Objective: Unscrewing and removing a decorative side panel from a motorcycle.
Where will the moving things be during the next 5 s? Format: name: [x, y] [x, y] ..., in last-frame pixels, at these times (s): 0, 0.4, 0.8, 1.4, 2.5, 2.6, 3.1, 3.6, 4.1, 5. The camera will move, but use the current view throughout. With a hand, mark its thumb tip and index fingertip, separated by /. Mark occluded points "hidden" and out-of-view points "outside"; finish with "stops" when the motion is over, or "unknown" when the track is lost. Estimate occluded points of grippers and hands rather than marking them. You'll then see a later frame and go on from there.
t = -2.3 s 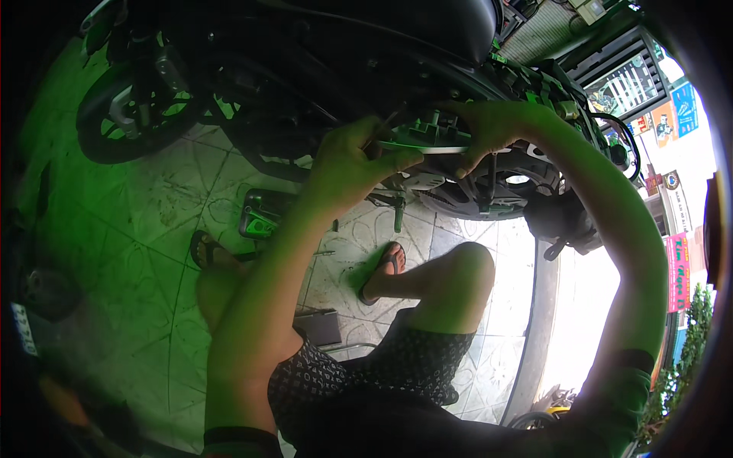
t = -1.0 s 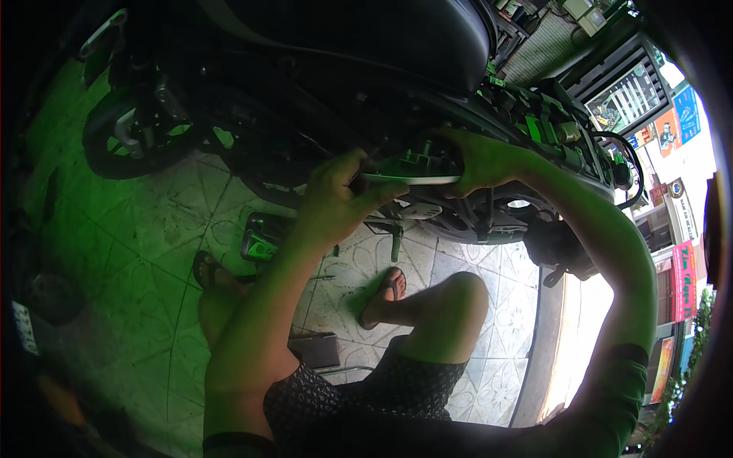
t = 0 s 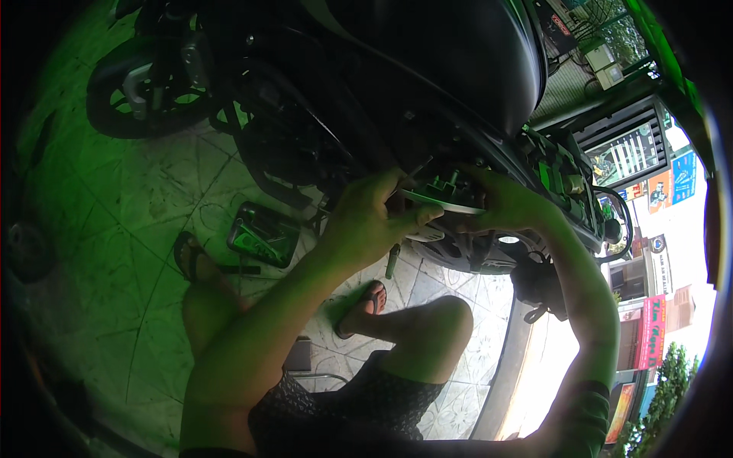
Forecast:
T-handle hex key: [393, 195] [381, 193] [364, 166] [316, 165] [309, 105] [312, 100] [310, 100] [306, 96] [314, 115] [312, 119]
left hand: [441, 219]/[412, 197] [419, 221]/[393, 202] [394, 176]/[377, 167] [333, 175]/[329, 178] [321, 113]/[308, 99] [328, 107]/[316, 94] [323, 103]/[318, 85] [324, 97]/[309, 93] [334, 137]/[312, 86] [328, 171]/[334, 174]
right hand: [464, 233]/[457, 166] [463, 233]/[469, 178] [493, 278]/[506, 258] [463, 309]/[463, 299] [333, 76]/[310, 68] [338, 75]/[316, 67] [336, 76]/[315, 69] [339, 76]/[312, 79] [338, 73]/[315, 74] [341, 70]/[325, 79]

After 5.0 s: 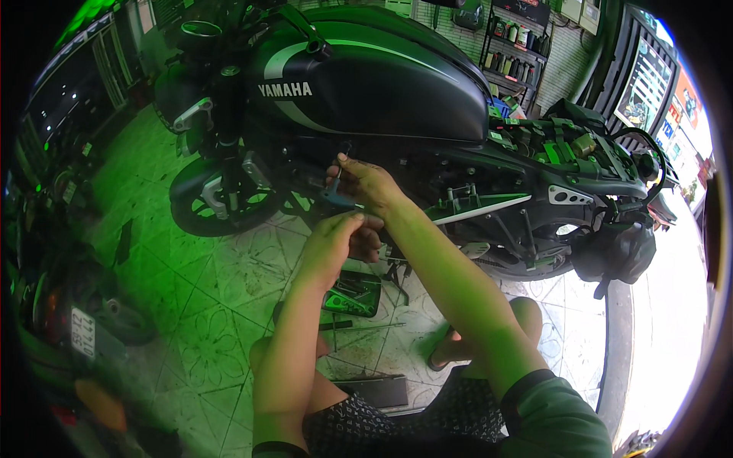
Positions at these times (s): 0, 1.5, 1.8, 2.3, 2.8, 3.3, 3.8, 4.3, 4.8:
T-handle hex key: [337, 192] [344, 191] [329, 192] [334, 187] [336, 189] [333, 199] [332, 222] [243, 229] [261, 237]
left hand: [355, 221]/[363, 222] [345, 198]/[346, 193] [319, 201]/[319, 182] [326, 214]/[334, 182] [345, 225]/[353, 199] [340, 210]/[329, 205] [332, 236]/[329, 246] [239, 237]/[241, 255] [267, 237]/[262, 259]
right hand: [343, 155]/[337, 164] [343, 165]/[334, 178] [346, 161]/[337, 171] [340, 162]/[335, 172] [341, 158]/[338, 171] [340, 167]/[344, 176] [353, 171]/[355, 166] [335, 274]/[332, 274] [370, 303]/[370, 306]

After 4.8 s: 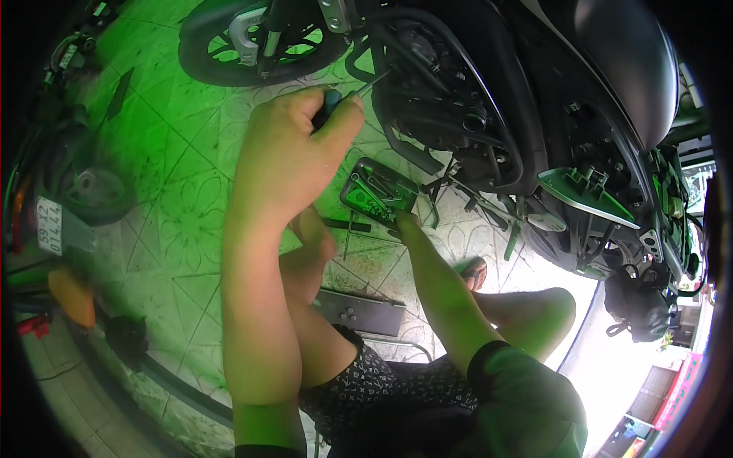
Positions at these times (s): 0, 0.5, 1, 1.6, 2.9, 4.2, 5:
silver motorcycle side panel: [584, 196] [584, 196] [584, 196] [605, 227] [641, 261] [650, 247] [655, 251]
T-handle hex key: [341, 100] [397, 181] hidden hidden hidden hidden hidden
left hand: [357, 103]/[328, 137] [394, 190]/[379, 185] [373, 213]/[366, 203] [475, 198]/[471, 201] [624, 244]/[606, 186] [630, 236]/[606, 181] [623, 230]/[618, 196]
right hand: [398, 208]/[394, 211] [446, 287]/[439, 269] [546, 253]/[541, 236] [617, 229]/[630, 230] [674, 276]/[679, 289] [634, 285]/[644, 280] [650, 257]/[651, 239]

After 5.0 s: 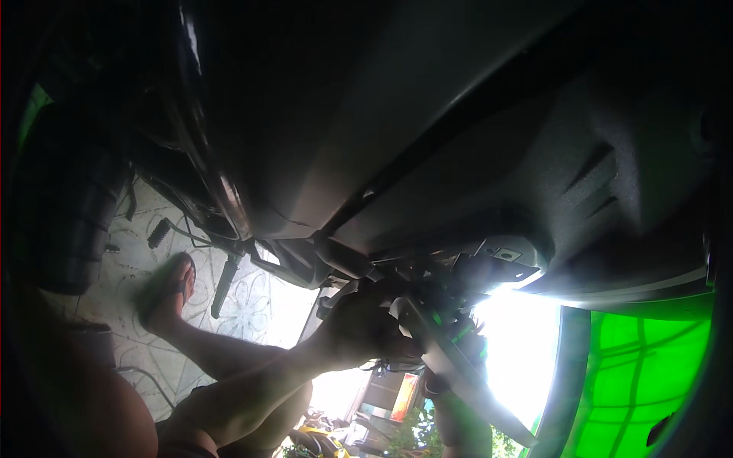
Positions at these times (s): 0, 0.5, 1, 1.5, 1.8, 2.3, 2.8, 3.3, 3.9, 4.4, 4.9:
silver motorcycle side panel: [452, 357] [431, 351] [330, 317] [309, 270] [310, 268] [311, 275] [322, 281] [331, 294] [337, 316] [331, 305] [326, 294]
left hand: [420, 350]/[419, 286] [387, 331]/[380, 283] [273, 297]/[293, 260] [233, 302]/[238, 248] [247, 304]/[244, 263] [250, 309]/[237, 282] [242, 315]/[234, 270] [258, 353]/[258, 301] [263, 373]/[257, 334] [258, 356]/[253, 315] [243, 352]/[234, 307]
right hand: [442, 358]/[448, 335] [420, 357]/[430, 347] [363, 357]/[372, 356] [367, 310]/[362, 288] [336, 299]/[335, 282] [329, 303]/[328, 285] [336, 303]/[330, 287] [359, 301]/[351, 275] [377, 320]/[363, 291] [355, 319]/[347, 285] [352, 322]/[339, 291]

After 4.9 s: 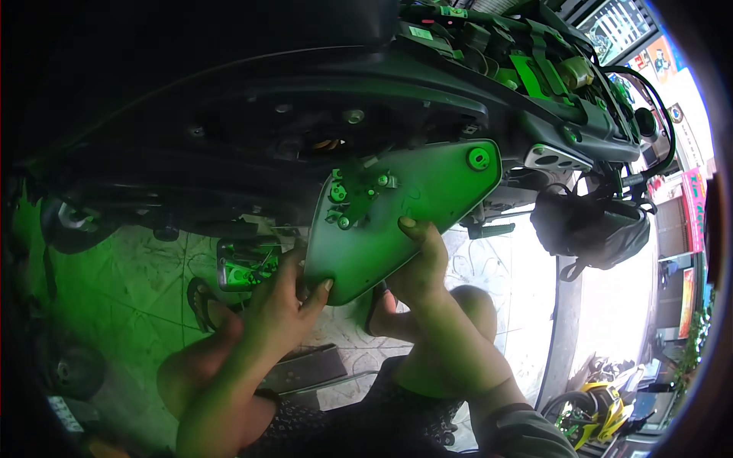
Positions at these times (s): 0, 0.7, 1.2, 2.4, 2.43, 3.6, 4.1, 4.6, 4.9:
silver motorcycle side panel: [395, 212] [388, 207] [369, 210] [355, 207] [355, 206] [368, 221] [367, 223] [352, 208] [348, 220]
left hand: [328, 287]/[308, 256] [321, 283]/[302, 256] [236, 256]/[265, 271] [183, 268]/[264, 251] [183, 268]/[264, 251] [259, 287]/[284, 264] [267, 293]/[285, 265] [238, 317]/[239, 223] [256, 319]/[250, 241]
right hand: [409, 222]/[383, 201] [397, 218]/[374, 194] [422, 242]/[407, 164] [403, 213]/[406, 164] [405, 214]/[406, 164] [421, 219]/[401, 169] [416, 220]/[402, 170] [413, 195]/[401, 156] [431, 204]/[399, 172]

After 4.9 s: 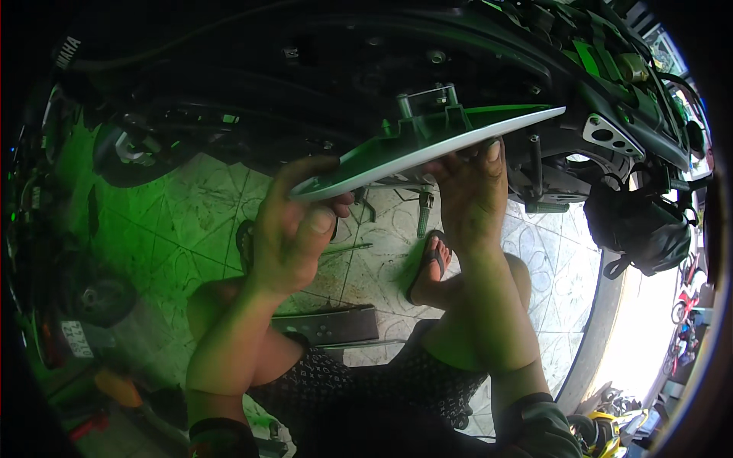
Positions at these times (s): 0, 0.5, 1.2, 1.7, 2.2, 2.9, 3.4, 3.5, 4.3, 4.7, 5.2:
silver motorcycle side panel: [424, 145] [428, 149] [431, 152] [437, 162] [447, 165] [448, 165] [447, 164] [446, 165] [432, 147] stops
left hand: [324, 215]/[327, 156] [351, 222]/[335, 169] [358, 227]/[339, 173] [378, 246]/[356, 182] [382, 253]/[361, 186] [381, 250]/[366, 185] [378, 249]/[363, 189] [373, 245]/[360, 188] [346, 200]/[321, 172] [363, 203]/[329, 172] [356, 194]/[317, 143]
right hand: [499, 146]/[471, 121] [506, 155]/[471, 120] [512, 156]/[473, 121] [523, 156]/[477, 124] [509, 163]/[474, 139] [509, 164]/[472, 140] [513, 162]/[472, 136] [518, 161]/[473, 132] [523, 153]/[473, 119] [524, 141]/[460, 110] [528, 136]/[469, 102]

